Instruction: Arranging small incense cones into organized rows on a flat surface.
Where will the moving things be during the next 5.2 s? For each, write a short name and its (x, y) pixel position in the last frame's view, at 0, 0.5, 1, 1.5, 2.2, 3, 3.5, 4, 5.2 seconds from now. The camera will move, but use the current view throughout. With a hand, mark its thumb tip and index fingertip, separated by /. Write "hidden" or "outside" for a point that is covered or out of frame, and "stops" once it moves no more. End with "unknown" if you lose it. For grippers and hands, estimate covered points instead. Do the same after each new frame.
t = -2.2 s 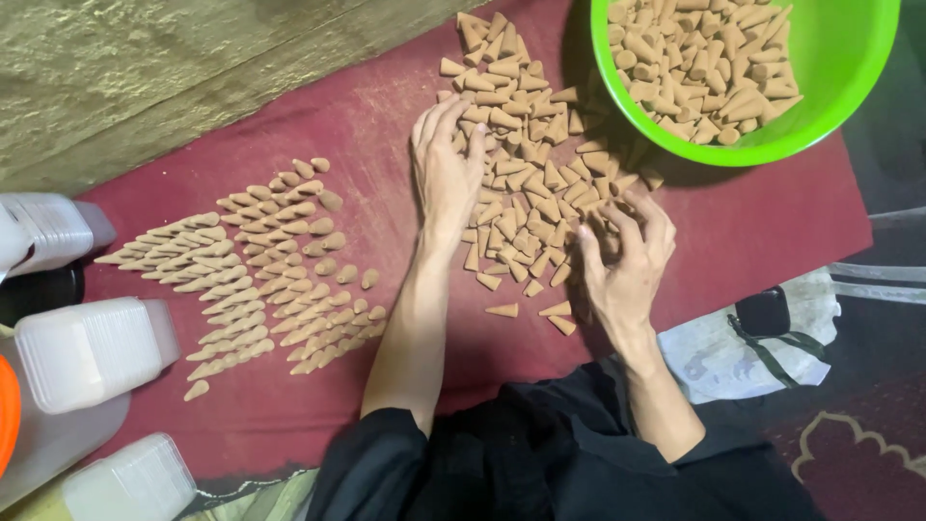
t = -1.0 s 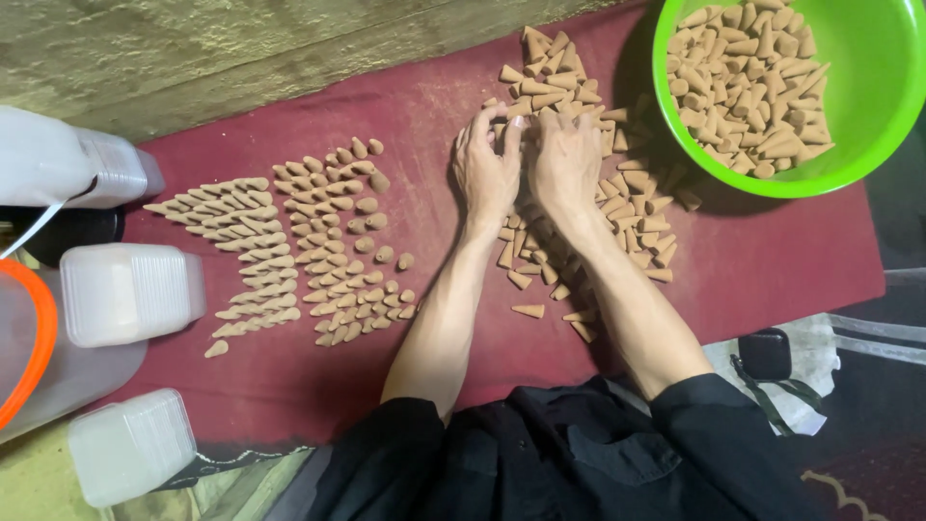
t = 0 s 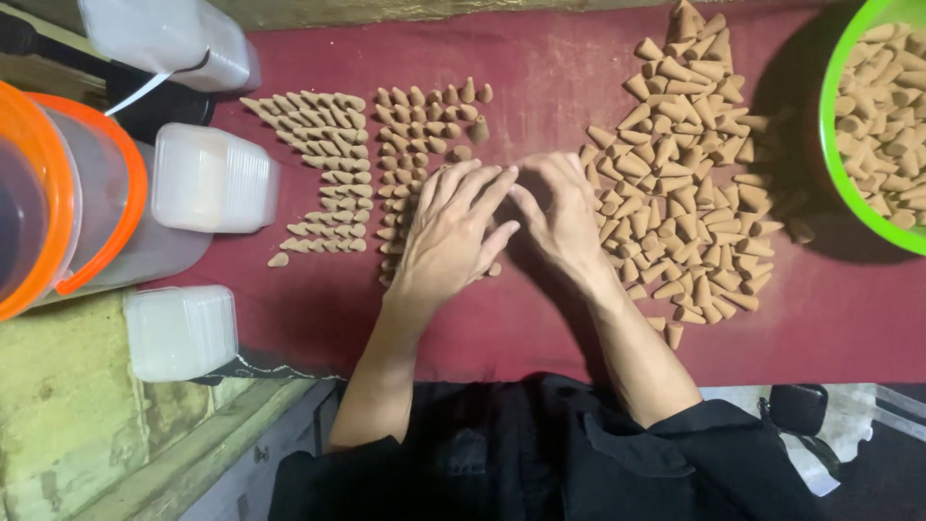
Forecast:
brown incense cone: (552, 159) (472, 184) stops
left hand: (516, 225)/(516, 175) (497, 234)/(468, 186) (480, 214)/(463, 186) (466, 210)/(460, 203) (473, 207)/(465, 202) (474, 215)/(465, 202) (501, 204)/(491, 192) (658, 169)/(668, 140) (684, 83)/(696, 59)
right hand: (509, 189)/(513, 167) (472, 198)/(473, 179) (471, 196)/(471, 178) (500, 219)/(488, 198) (486, 228)/(488, 211) (484, 229)/(486, 211) (513, 229)/(509, 203) (682, 149)/(698, 117) (703, 61)/(715, 38)

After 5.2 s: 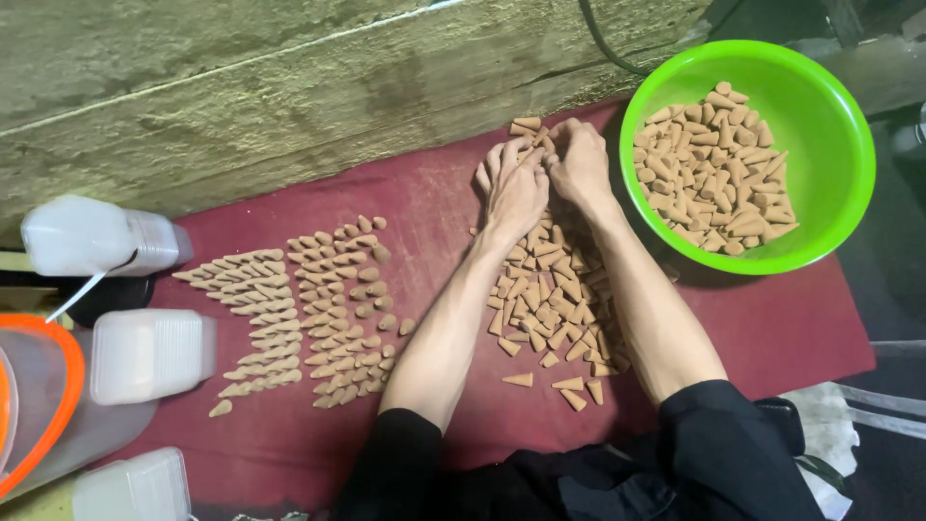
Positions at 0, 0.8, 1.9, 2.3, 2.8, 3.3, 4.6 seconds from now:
brown incense cone: (544, 140) (410, 251) (384, 253) (388, 267) stops
left hand: (539, 174)/(544, 154) (401, 291)/(405, 250) (377, 307)/(384, 266) (458, 280)/(469, 249) (510, 278)/(519, 250) (513, 227)/(517, 190) (519, 212)/(519, 196)
right hand: (550, 154)/(552, 137) (405, 261)/(402, 242) (390, 279)/(385, 256) (478, 267)/(480, 250) (510, 252)/(508, 238) (520, 227)/(522, 195) (525, 222)/(531, 193)

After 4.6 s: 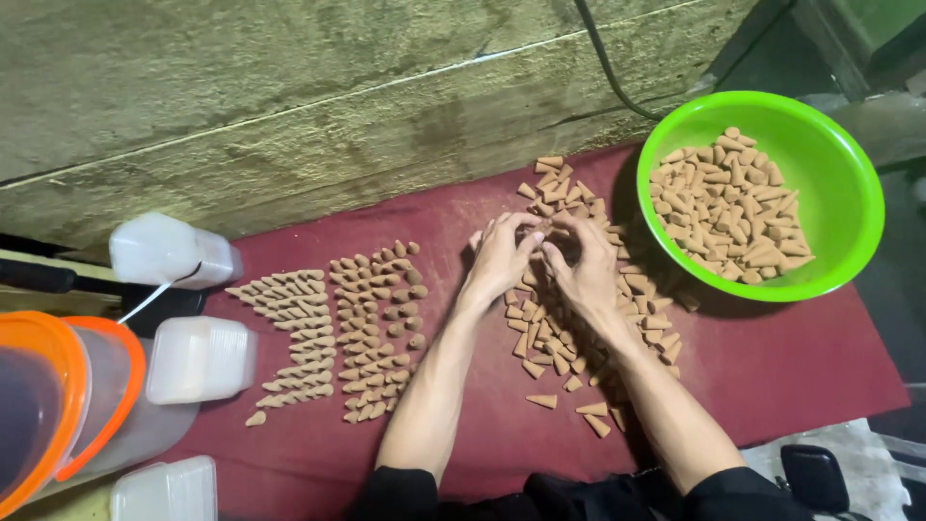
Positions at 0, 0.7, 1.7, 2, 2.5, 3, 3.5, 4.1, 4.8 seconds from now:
brown incense cone: (543, 229) (450, 283) (419, 289) (420, 295) (422, 304) stops
brown incense cone: hidden hidden hidden hidden hidden hidden hidden (574, 238) (452, 325)
left hand: (539, 236)/(539, 223) (449, 302)/(446, 272) (433, 335)/(417, 302) (447, 335)/(428, 299) (567, 268)/(569, 241) (580, 232)/(581, 219) (573, 228)/(579, 221) (561, 241)/(561, 230) (465, 356)/(449, 319)
right hand: (544, 246)/(551, 220) (452, 293)/(446, 271) (422, 312)/(421, 296) (428, 313)/(426, 287) (565, 231)/(568, 216) (588, 220)/(579, 210) (582, 225)/(579, 213) (567, 252)/(577, 232) (454, 334)/(460, 311)

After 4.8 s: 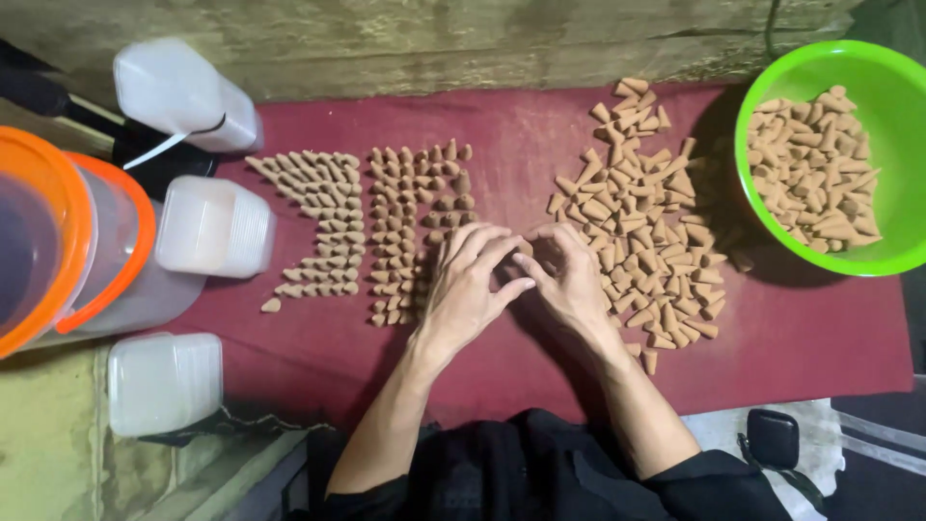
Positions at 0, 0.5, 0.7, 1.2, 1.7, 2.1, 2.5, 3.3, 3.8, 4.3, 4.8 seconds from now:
brown incense cone: (522, 246) (476, 237) (477, 238) (480, 238) (469, 235) stops
left hand: (528, 282)/(520, 240) (493, 290)/(473, 237) (492, 287)/(473, 237) (489, 282)/(472, 238) (474, 276)/(457, 243) (460, 265)/(450, 251) (446, 244)/(444, 231) (454, 238)/(449, 228) (455, 238)/(449, 229) (446, 246)/(448, 234) (447, 262)/(447, 247)
right hand: (513, 257)/(525, 235) (472, 249)/(474, 229) (471, 246)/(472, 227) (470, 246)/(471, 229) (485, 266)/(487, 245) (468, 276)/(472, 253) (486, 256)/(484, 239) (469, 245)/(472, 226) (470, 246)/(473, 228) (486, 276)/(483, 255) (471, 271)/(476, 255)

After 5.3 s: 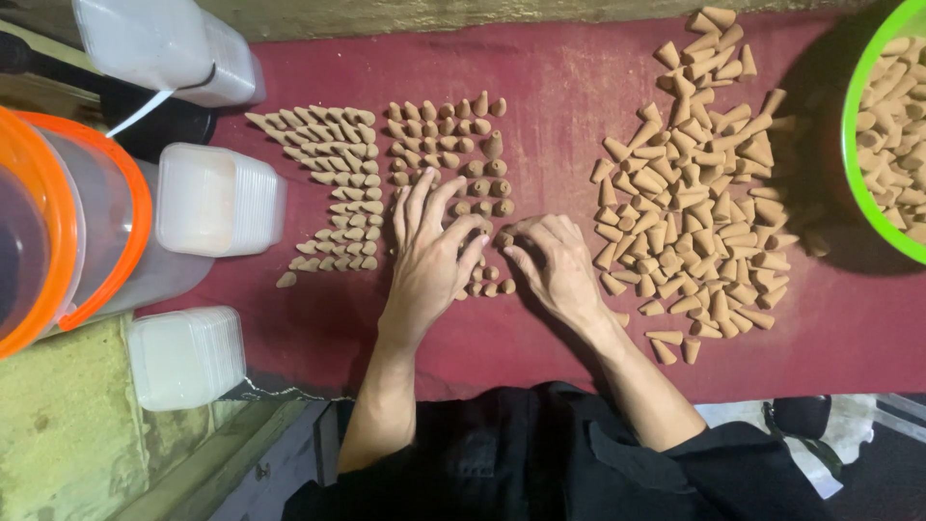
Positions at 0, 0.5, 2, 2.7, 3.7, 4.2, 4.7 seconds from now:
left hand: (487, 238)/(481, 228) (487, 237)/(482, 227) (486, 240)/(480, 227) (486, 247)/(476, 227) (424, 268)/(387, 258) (404, 281)/(381, 269) (402, 283)/(388, 271)

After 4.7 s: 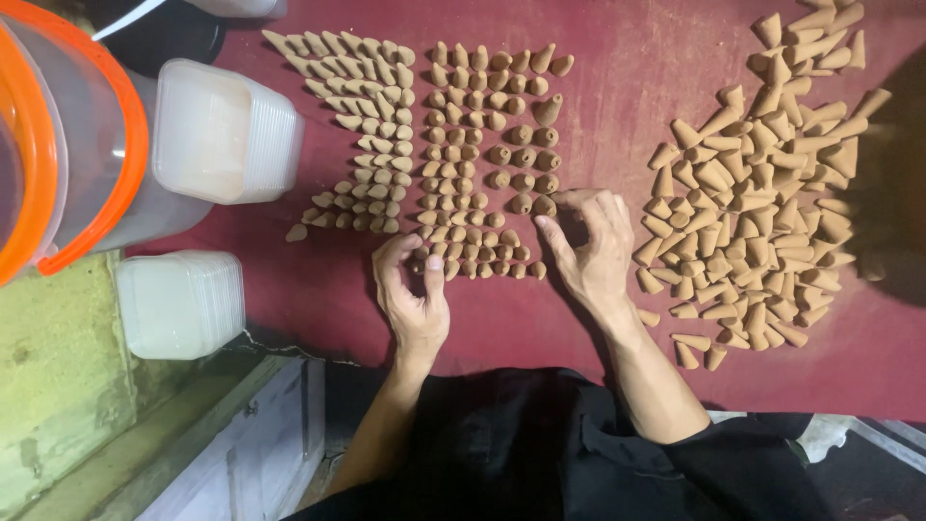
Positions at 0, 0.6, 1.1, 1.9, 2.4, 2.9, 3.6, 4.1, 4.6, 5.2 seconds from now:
brown incense cone: hidden hidden hidden hidden (685, 303) (683, 302) (560, 245) (554, 237) stops
left hand: (431, 256)/(415, 240) (431, 262)/(408, 246) (447, 304)/(419, 298) (688, 317)/(687, 301) (686, 310)/(685, 297) (692, 313)/(698, 302) (571, 265)/(556, 247) (580, 271)/(556, 242) (573, 273)/(548, 238) (567, 276)/(541, 245)
right hand: (536, 218)/(553, 200) (538, 228)/(562, 203) (634, 292)/(651, 280) (716, 341)/(750, 336) (694, 311)/(707, 304) (664, 306)/(678, 294) (551, 251)/(558, 237) (544, 246)/(552, 229) stops

